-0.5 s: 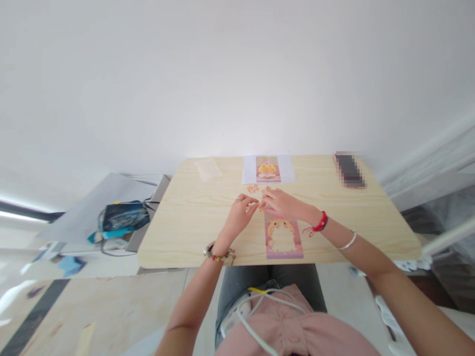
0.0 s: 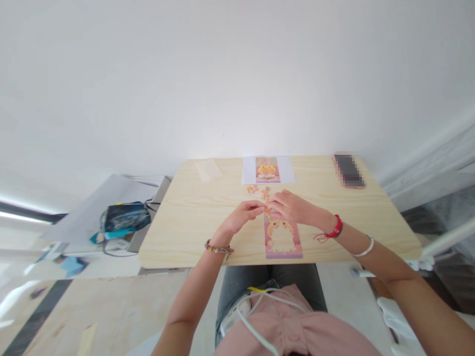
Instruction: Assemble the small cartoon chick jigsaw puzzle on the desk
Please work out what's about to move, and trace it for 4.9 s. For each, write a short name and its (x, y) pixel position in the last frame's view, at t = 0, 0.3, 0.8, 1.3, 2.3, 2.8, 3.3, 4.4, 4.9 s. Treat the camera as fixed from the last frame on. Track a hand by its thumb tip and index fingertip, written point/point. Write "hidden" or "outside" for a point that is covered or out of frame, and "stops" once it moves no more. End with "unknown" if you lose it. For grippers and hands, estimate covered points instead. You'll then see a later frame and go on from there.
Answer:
yellow-orange jigsaw piece: (266, 210) (266, 210) (266, 206) (275, 210) (279, 216) (280, 223) stops
left hand: (266, 210)/(267, 212) (265, 214)/(266, 213) (263, 205)/(260, 211) (271, 213)/(271, 211) (275, 220)/(276, 214) (278, 227)/(278, 227) (277, 227)/(277, 226) (245, 209)/(245, 206) (247, 208)/(247, 205)
right hand: (271, 217)/(271, 211) (272, 215)/(272, 213) (272, 211)/(271, 203) (278, 213)/(275, 210) (283, 222)/(277, 216) (283, 227)/(282, 225) (283, 228)/(281, 226) (282, 198)/(282, 198) (281, 197)/(279, 195)

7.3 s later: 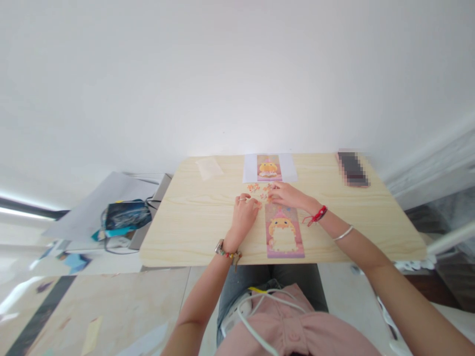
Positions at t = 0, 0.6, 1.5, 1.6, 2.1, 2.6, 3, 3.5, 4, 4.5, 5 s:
orange jigsaw piece: hidden (282, 194) (278, 195) (274, 204) (274, 211) (273, 224) (275, 229) stops
left hand: (256, 207)/(258, 204) (248, 206)/(247, 201) (257, 206)/(258, 205) (264, 208)/(265, 207) (271, 212)/(272, 216) (269, 228)/(271, 223) (270, 232)/(273, 229) (272, 234)/(277, 230) (271, 232)/(275, 228) (254, 209)/(256, 205) (254, 209)/(255, 204)
right hand: (272, 201)/(269, 200) (283, 195)/(281, 193) (277, 202)/(278, 199) (274, 207)/(275, 203) (278, 213)/(272, 210) (282, 227)/(278, 224) (279, 231)/(278, 229) (279, 231)/(280, 233) (280, 231)/(278, 232) (272, 191)/(271, 193) (264, 187)/(263, 188)

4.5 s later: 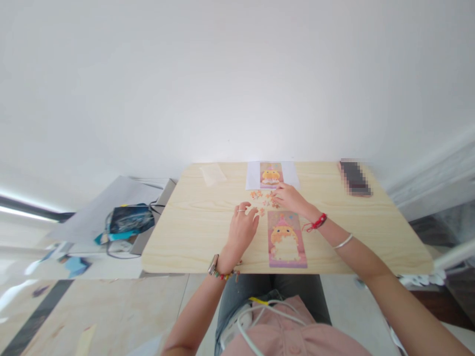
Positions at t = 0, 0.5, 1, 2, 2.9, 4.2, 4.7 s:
orange jigsaw piece: hidden (264, 191) (275, 233) (279, 237) stops
left hand: (256, 216)/(258, 212) (256, 216)/(258, 211) (272, 238)/(276, 236) (278, 245)/(283, 242) (256, 225)/(261, 219) (251, 210)/(249, 207) (254, 210)/(253, 209)
right hand: (274, 198)/(273, 200) (266, 195)/(266, 195) (283, 237)/(283, 235) (289, 239)/(290, 242) (274, 208)/(268, 207) (271, 201)/(270, 202) (273, 202)/(273, 201)

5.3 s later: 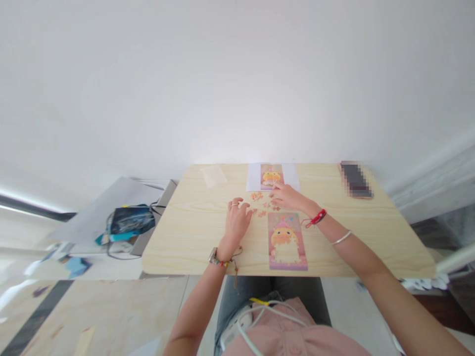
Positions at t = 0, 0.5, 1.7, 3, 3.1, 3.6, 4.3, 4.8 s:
orange jigsaw piece: (259, 196) (257, 192) (267, 199) (293, 239) stops
left hand: (251, 209)/(250, 208) (245, 206)/(247, 203) (262, 201)/(263, 198) (288, 240)/(289, 239) (288, 240)/(289, 239) (290, 239)/(289, 239) (288, 242)/(289, 242) (260, 220)/(261, 213)
right hand: (273, 201)/(270, 199) (256, 195)/(256, 194) (270, 200)/(264, 194) (297, 242)/(297, 243) (297, 241)/(297, 243) (297, 242)/(296, 243) (299, 247)/(293, 244) (295, 221)/(292, 225)

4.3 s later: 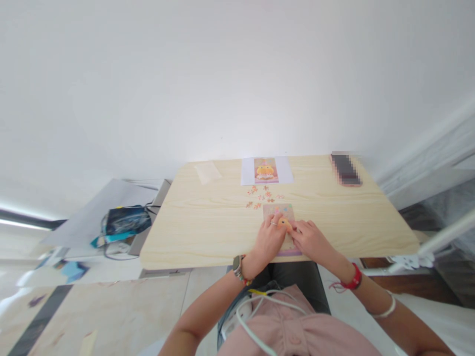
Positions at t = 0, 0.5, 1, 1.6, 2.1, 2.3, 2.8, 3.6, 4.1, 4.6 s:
orange-pink jigsaw piece: hidden hidden hidden (259, 199) (259, 200) (257, 201) (269, 223) (272, 231) stops
left hand: (284, 231)/(284, 232) (255, 212)/(256, 206) (247, 209)/(246, 205) (247, 204)/(247, 202) (254, 209)/(254, 209) (253, 208)/(253, 209) (265, 226)/(266, 228) (269, 235)/(271, 236) (265, 234)/(267, 222) (265, 229)/(267, 215)
right hand: (294, 236)/(288, 234) (289, 212)/(287, 215) (263, 202)/(260, 202) (279, 194)/(277, 194) (257, 206)/(259, 206) (256, 206)/(258, 204) (272, 227)/(275, 225) (277, 234)/(277, 233) (290, 232)/(286, 222) (294, 228)/(287, 213)

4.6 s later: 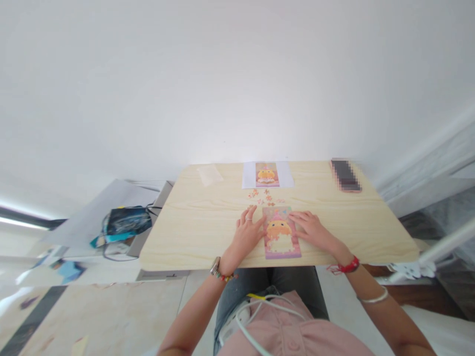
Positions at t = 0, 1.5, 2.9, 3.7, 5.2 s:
yellow-orange jigsaw piece: (256, 192) (256, 192) (257, 193) (285, 230) (285, 232)
left hand: (264, 233)/(267, 219) (243, 214)/(243, 207) (254, 198)/(254, 199) (281, 233)/(280, 233) (246, 212)/(246, 208)
right hand: (294, 232)/(287, 217) (280, 198)/(279, 199) (259, 196)/(260, 195) (288, 234)/(288, 232) (282, 199)/(280, 201)

